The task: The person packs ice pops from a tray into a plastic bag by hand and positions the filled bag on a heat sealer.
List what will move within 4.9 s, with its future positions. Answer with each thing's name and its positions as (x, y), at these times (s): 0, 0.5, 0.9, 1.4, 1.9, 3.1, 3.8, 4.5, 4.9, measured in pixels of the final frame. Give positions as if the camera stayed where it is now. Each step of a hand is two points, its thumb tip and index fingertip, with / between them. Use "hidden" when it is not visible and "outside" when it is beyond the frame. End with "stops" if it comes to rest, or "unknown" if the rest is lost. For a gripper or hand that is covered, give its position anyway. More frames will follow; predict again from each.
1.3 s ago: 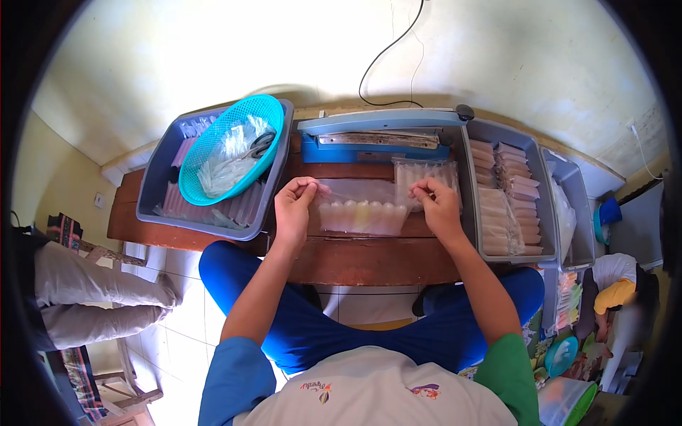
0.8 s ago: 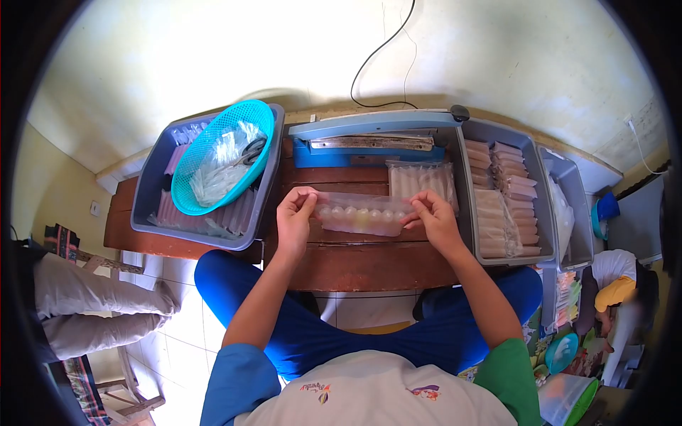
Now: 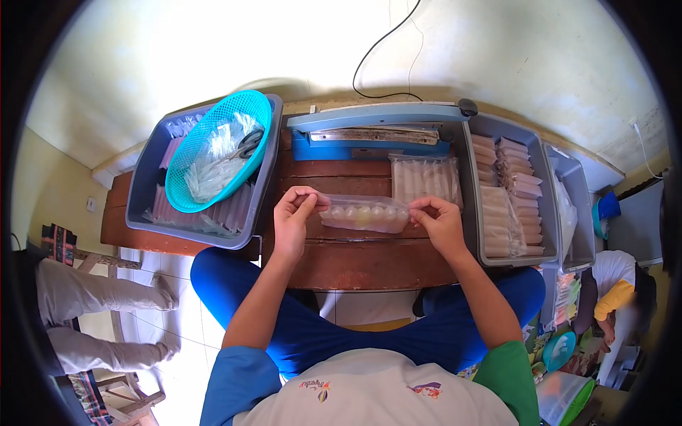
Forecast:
left hand: (312, 194)/(316, 193) (322, 204)/(323, 197) (322, 206)/(326, 201) (327, 215)/(325, 193) (324, 216)/(330, 211) (321, 206)/(326, 202) (321, 209)/(324, 198) (323, 211)/(326, 207) (325, 206)/(329, 202)

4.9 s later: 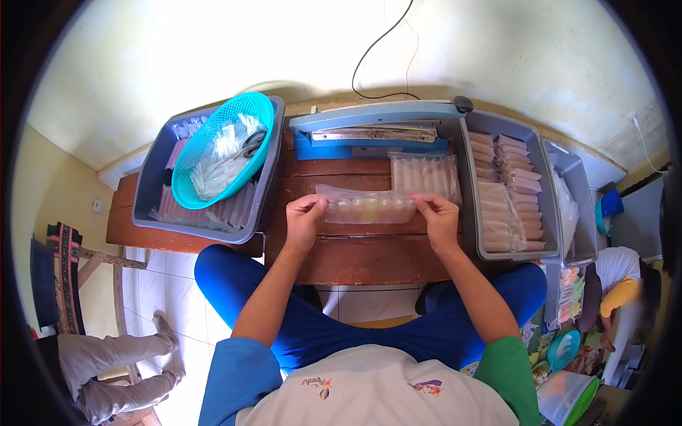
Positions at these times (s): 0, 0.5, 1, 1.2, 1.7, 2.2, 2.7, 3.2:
clear plastic bag of ice pops: (368, 208) (381, 207) (401, 181) (402, 173) (394, 157) stops
left hand: (326, 201)/(330, 198) (337, 177)/(344, 181) (370, 145)/(373, 148) (373, 137)/(374, 138) (359, 128)/(357, 129) (358, 124)/(349, 128) (358, 123)/(352, 135) (358, 129)/(352, 141)
right hand: (416, 198)/(411, 195) (429, 182)/(424, 184) (443, 162)/(440, 165) (443, 154)/(440, 156) (429, 128)/(430, 131) stops

